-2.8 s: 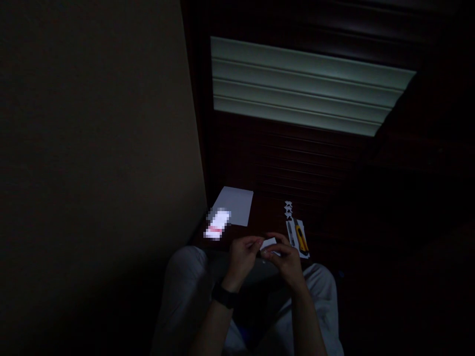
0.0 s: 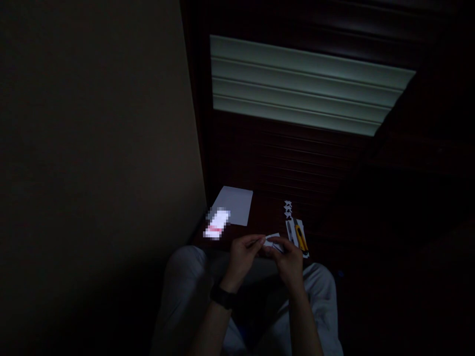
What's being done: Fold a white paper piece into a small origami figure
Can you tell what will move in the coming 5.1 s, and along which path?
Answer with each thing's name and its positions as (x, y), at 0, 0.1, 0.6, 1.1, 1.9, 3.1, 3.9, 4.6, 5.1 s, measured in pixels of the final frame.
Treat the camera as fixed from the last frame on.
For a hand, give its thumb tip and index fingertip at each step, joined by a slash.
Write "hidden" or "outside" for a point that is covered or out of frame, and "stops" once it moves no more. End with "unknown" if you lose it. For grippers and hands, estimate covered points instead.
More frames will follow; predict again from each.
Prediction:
left hand: (265, 239)/(266, 237) (265, 239)/(266, 237) (264, 240)/(266, 236) (265, 242)/(266, 234) (263, 238)/(265, 240) (262, 238)/(263, 247) (264, 239)/(263, 250) stops

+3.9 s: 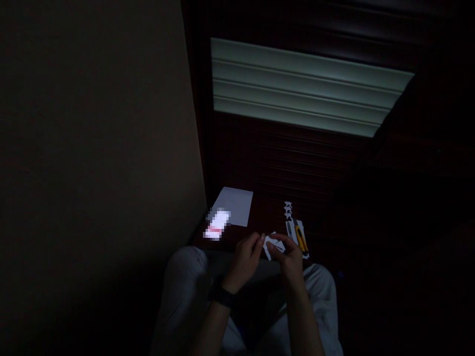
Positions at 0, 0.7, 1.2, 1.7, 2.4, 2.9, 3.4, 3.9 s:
small folded white paper: (271, 245) (272, 246) (272, 247) (274, 250) (276, 255) (276, 255) (273, 252) (269, 225)
left hand: (264, 239)/(263, 250) (264, 239)/(263, 251) (265, 241)/(265, 251) (266, 242)/(264, 254) (269, 246)/(267, 257) (272, 247)/(269, 258) (268, 245)/(271, 252) (267, 218)/(269, 222)
right hand: (272, 244)/(273, 237) (269, 247)/(269, 236) (269, 249)/(270, 237) (270, 252)/(276, 229) (270, 258)/(272, 235) (270, 261)/(272, 235) (269, 254)/(270, 239) (266, 226)/(266, 215)

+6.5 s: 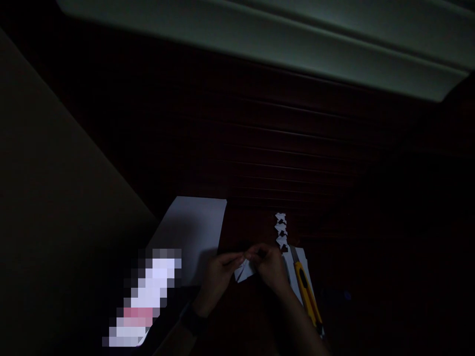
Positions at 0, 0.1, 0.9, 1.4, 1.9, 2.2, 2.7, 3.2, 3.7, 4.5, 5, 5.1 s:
small folded white paper: (245, 269) (246, 266) (244, 265) (244, 266) (242, 265) (241, 262) (240, 262) (237, 260) (241, 247) (243, 256) (239, 257) (238, 253)
left hand: (243, 258)/(246, 254) (244, 256)/(248, 252) (246, 254)/(247, 250) (244, 255)/(246, 252) (242, 254)/(243, 261) (239, 250)/(240, 259) (237, 249)/(238, 259) (236, 247)/(238, 243) (236, 249)/(235, 234) (239, 253)/(241, 248) (238, 251)/(237, 239) (238, 251)/(238, 242)
right hand: (250, 253)/(249, 254) (252, 251)/(250, 252) (254, 249)/(252, 250) (253, 250)/(250, 251) (250, 248)/(247, 245) (248, 250)/(248, 246) (246, 252)/(247, 244) (241, 260)/(243, 245) (251, 247)/(252, 236) (247, 252)/(245, 242) (248, 250)/(248, 247) (249, 248)/(249, 245)

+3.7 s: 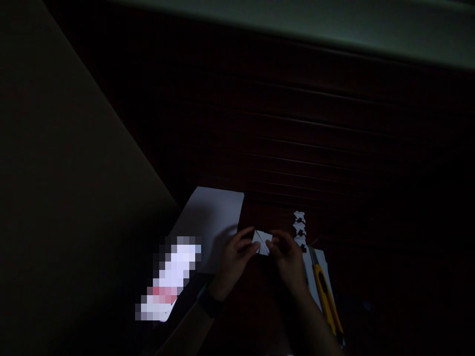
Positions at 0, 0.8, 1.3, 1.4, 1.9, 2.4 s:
small folded white paper: (262, 242) (264, 252) (260, 252) (259, 248) (252, 247) (255, 255)
left hand: (258, 244)/(255, 229) (260, 249)/(261, 243) (260, 247)/(257, 233) (260, 246)/(258, 237) (255, 242)/(256, 235) (258, 248)/(260, 242)
right hand: (273, 243)/(273, 232) (269, 248)/(266, 238) (269, 246)/(268, 243) (270, 244)/(269, 242) (268, 250)/(263, 246) (267, 253)/(265, 249)

